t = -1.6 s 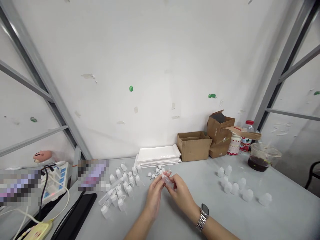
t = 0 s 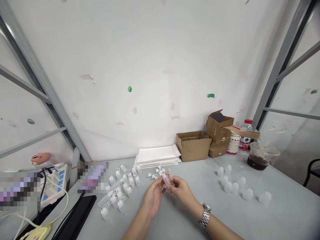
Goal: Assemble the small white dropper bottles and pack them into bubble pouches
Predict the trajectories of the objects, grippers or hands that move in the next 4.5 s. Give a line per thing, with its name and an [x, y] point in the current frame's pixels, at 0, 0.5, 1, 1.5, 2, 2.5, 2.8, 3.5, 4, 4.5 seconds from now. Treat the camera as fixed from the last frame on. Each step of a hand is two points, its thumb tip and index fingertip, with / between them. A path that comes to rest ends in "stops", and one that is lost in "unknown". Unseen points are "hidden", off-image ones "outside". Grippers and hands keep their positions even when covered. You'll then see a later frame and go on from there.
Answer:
small translucent dropper bottle: [166, 180] [167, 184] [166, 180] [177, 169] [175, 171] [174, 172] [173, 174] stops
left hand: [162, 178]/[167, 173] [164, 180]/[167, 176] [166, 179]/[167, 173] [164, 178]/[166, 174] [162, 176]/[166, 175] [160, 174]/[163, 169] [161, 172]/[160, 168] [158, 179]/[167, 174] [155, 178]/[163, 172] [154, 171]/[158, 166]
right hand: [165, 185]/[166, 185] [166, 188]/[167, 189] [165, 185]/[165, 184] [175, 171]/[175, 172] [173, 174]/[172, 174] [171, 175]/[171, 175] [169, 177]/[172, 177] [170, 176]/[168, 175] [169, 179]/[168, 180] [169, 177]/[169, 177]

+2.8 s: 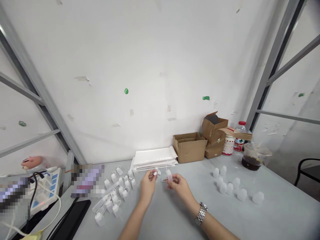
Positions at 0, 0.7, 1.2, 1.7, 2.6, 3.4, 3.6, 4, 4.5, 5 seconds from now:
small translucent dropper bottle: [170, 176] [169, 176] [167, 178] [168, 177] [165, 180] [166, 181] [165, 182] [165, 180] stops
small white bottle cap: [155, 173] hidden hidden [152, 174] [158, 173] [161, 176] stops
left hand: [157, 174]/[157, 170] [154, 181]/[164, 176] [152, 180]/[160, 174] [151, 174]/[154, 169] [158, 173]/[159, 170] [161, 174]/[161, 173] stops
right hand: [166, 179]/[168, 179] [166, 179]/[165, 177] [166, 181]/[165, 182] [166, 179]/[166, 179] [164, 183]/[161, 182] [164, 182]/[165, 183] [167, 180]/[166, 187] stops

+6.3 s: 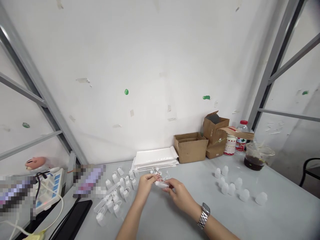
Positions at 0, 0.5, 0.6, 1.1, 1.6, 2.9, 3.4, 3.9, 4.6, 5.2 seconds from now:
small translucent dropper bottle: [163, 185] [162, 180] [162, 179] [161, 183] [163, 179] [168, 172] [139, 196] [134, 194] stops
small white bottle cap: [158, 183] [159, 177] [159, 176] [157, 180] [159, 176] [167, 167] [139, 192] [134, 191] stops
small translucent dropper bottle: [218, 173] [218, 173] [218, 173] [218, 173] [218, 173] [218, 173] [218, 173] [218, 173] [213, 168] [195, 173]
left hand: [160, 175]/[161, 178] [152, 169]/[153, 166] [152, 169]/[153, 166] [151, 169]/[152, 168] [154, 169]/[157, 171] [148, 166]/[151, 163] [163, 204]/[177, 198] [153, 174]/[155, 167] [158, 181]/[160, 173] [165, 179]/[165, 179]
right hand: [167, 188]/[162, 186] [164, 181]/[165, 187] [165, 180]/[166, 187] [164, 183]/[166, 190] [167, 180]/[166, 186] [168, 176]/[169, 177] [140, 192]/[141, 193] [160, 179]/[160, 182] [211, 170]/[213, 169] [176, 176]/[175, 178]

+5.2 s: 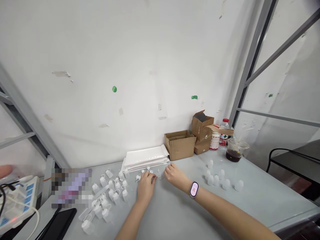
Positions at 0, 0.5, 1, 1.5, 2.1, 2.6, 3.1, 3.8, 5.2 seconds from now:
small translucent dropper bottle: [184, 168] [170, 174] [173, 173] [158, 181] [160, 179] stops
thin translucent dropper tip: hidden hidden [148, 173] [156, 174] [158, 174] [158, 172] [156, 171] [156, 170] [154, 172]
left hand: [156, 177]/[157, 177] [151, 176]/[152, 178] [152, 172]/[149, 172] [155, 173]/[155, 171] [157, 175]/[159, 172] [157, 174]/[156, 169] [155, 174]/[154, 170] [153, 173]/[157, 169] [155, 175]/[159, 170]
right hand: [167, 174]/[166, 175] [170, 175]/[166, 171] [177, 172]/[175, 173] [156, 182]/[156, 184] [158, 182]/[160, 181] [158, 179]/[159, 179] [161, 180]/[158, 176] [159, 183]/[158, 179] [165, 180]/[159, 176]

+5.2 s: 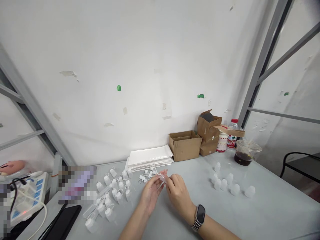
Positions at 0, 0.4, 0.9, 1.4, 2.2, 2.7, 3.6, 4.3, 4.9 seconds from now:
right hand: [169, 182]/[163, 177] [169, 181]/[164, 177] [170, 182]/[163, 175] [169, 182]/[163, 178] [163, 182]/[162, 180] [162, 181]/[162, 188] [161, 185]/[158, 186] [163, 185]/[163, 183] [161, 186]/[164, 187]

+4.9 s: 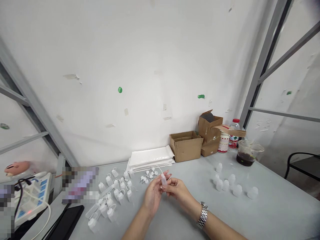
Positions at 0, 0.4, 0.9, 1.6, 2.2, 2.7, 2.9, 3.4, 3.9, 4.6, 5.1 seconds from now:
small translucent dropper bottle: [164, 181] [164, 179] [164, 182] [172, 170] [169, 173] [167, 174] [167, 176] [163, 182] [165, 181] stops
thin translucent dropper tip: [161, 171] [161, 170] [161, 171] [171, 162] [168, 166] [166, 167] [166, 169] [159, 173] [159, 172] [163, 171] hidden
small white bottle cap: hidden hidden hidden hidden hidden hidden [151, 174] [158, 176] stops
left hand: [161, 177]/[167, 171] [160, 174]/[167, 170] [164, 177]/[168, 175] [153, 177]/[153, 173] [150, 181]/[154, 176] [151, 179]/[154, 178] [150, 175]/[153, 171] [160, 175]/[162, 174] [162, 177]/[163, 176] [159, 175]/[161, 173] [159, 174]/[159, 172]
right hand: [162, 187]/[165, 187] [163, 184]/[163, 186] [164, 188]/[164, 189] [173, 172]/[170, 174] [170, 175]/[167, 177] [166, 178]/[164, 178] [165, 181]/[165, 179] [162, 188]/[166, 186] [171, 186]/[167, 191] [166, 181]/[167, 179] [165, 181]/[165, 182]

